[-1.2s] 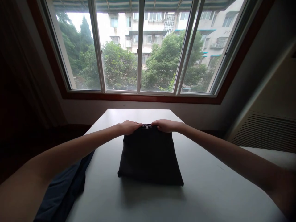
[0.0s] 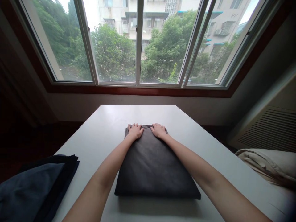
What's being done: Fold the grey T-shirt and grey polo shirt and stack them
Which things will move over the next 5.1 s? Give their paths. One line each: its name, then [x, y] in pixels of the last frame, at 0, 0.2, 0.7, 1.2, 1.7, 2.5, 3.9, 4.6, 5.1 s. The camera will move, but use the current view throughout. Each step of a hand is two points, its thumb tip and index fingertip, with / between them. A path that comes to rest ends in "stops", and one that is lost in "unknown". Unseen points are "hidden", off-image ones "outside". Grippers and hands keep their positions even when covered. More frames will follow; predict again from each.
left hand: [144, 128]/[142, 127] [141, 128]/[140, 125] [130, 127]/[128, 124] [128, 124]/[128, 124] [129, 127]/[128, 127] [130, 127]/[126, 124] [128, 133]/[124, 125] [128, 176]/[124, 157] [119, 191]/[114, 189]
right hand: [151, 127]/[152, 126] [152, 127]/[153, 125] [170, 123]/[170, 122] [172, 125]/[172, 124] [166, 129]/[167, 126] [165, 130]/[165, 127] [166, 130]/[167, 128] [179, 173]/[178, 161] [193, 194]/[195, 194]

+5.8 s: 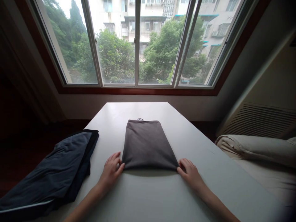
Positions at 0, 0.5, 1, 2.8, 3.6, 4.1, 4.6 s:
folded grey T-shirt: [147, 144] [163, 158] [193, 143] hidden [200, 159] stops
grey polo shirt with black collar: [53, 168] [53, 168] [53, 168] [53, 168] [53, 168] [53, 168] [52, 175]
left hand: [123, 165]/[121, 168] [140, 143]/[145, 144] [167, 135]/[170, 136] [166, 156]/[166, 149] [121, 151]/[121, 144] [94, 148]/[86, 142] [82, 144]/[82, 142]
right hand: [179, 168]/[181, 171] [188, 179]/[185, 173] [188, 181]/[184, 165] unknown

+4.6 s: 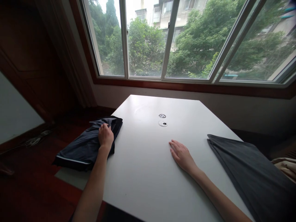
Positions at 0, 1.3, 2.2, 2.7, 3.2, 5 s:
grey polo shirt with black collar: [88, 146] [163, 148] [168, 181] [170, 172] [169, 152] [166, 151]
left hand: [110, 127]/[110, 126] [142, 147]/[141, 139] [153, 163]/[156, 150] [164, 152]/[163, 150] [151, 102]/[152, 100] [144, 116]/[146, 112]
right hand: [172, 149]/[169, 143] [195, 143]/[207, 133] [183, 138]/[181, 140] [182, 137]/[182, 138] [183, 109]/[183, 108] [186, 121]/[186, 116]

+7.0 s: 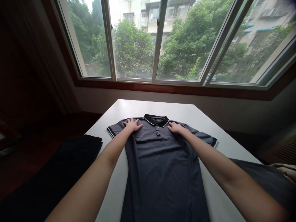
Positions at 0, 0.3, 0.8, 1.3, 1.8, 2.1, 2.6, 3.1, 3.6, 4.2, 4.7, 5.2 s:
grey polo shirt with black collar: [162, 173] [162, 169] [162, 165] [163, 163] [161, 161] [162, 164] [161, 176] [164, 182] [165, 187] [156, 165] [158, 168] [159, 173]
left hand: [144, 125]/[138, 120] [144, 122]/[139, 118] [143, 121]/[140, 117] [156, 123]/[154, 119] [156, 121]/[153, 116] [150, 146]/[154, 136] outside outside [103, 156]/[102, 155] [120, 128]/[117, 120] [116, 123]/[114, 118] [127, 142]/[122, 142]
right hand: [167, 126]/[168, 123] [168, 124]/[169, 121] [168, 123]/[168, 119] [160, 123]/[159, 119] [160, 122]/[160, 118] [169, 145]/[163, 136] outside outside [273, 206]/[265, 203] [202, 138]/[207, 134] [206, 136]/[210, 133] [198, 150]/[198, 145]

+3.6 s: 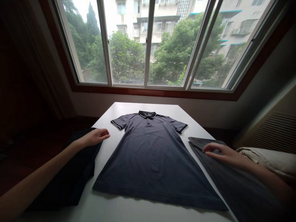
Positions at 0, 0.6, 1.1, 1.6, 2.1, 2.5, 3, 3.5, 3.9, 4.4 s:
left hand: [110, 136]/[109, 137] [119, 124]/[116, 117] [115, 120]/[113, 116] [125, 132]/[121, 133] [119, 128]/[118, 127] [128, 146]/[131, 138] [114, 196]/[119, 181] [116, 168]/[117, 167] [117, 121]/[112, 122] [118, 117]/[116, 118]
right hand: [206, 152]/[204, 153] [181, 128]/[184, 125] [183, 126]/[186, 124] [177, 135]/[177, 132] [183, 136]/[179, 131] [171, 154]/[167, 145] [198, 207]/[192, 196] [199, 181]/[194, 178] [171, 128]/[170, 126] [186, 130]/[189, 129]

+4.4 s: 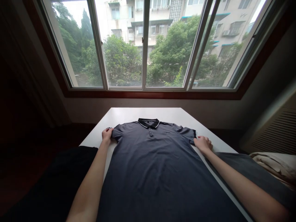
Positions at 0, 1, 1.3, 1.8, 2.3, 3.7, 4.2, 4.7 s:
grey polo shirt with black collar: [154, 170] [156, 174] stops
left hand: [114, 128]/[111, 130] [130, 136]/[130, 136] [130, 136]/[130, 136] stops
right hand: [195, 140]/[199, 138] [191, 139]/[197, 139] [189, 138]/[194, 138] [179, 139]/[175, 136] [185, 142]/[183, 137] [190, 144]/[187, 143] [190, 144]/[187, 143] [182, 133]/[178, 129]

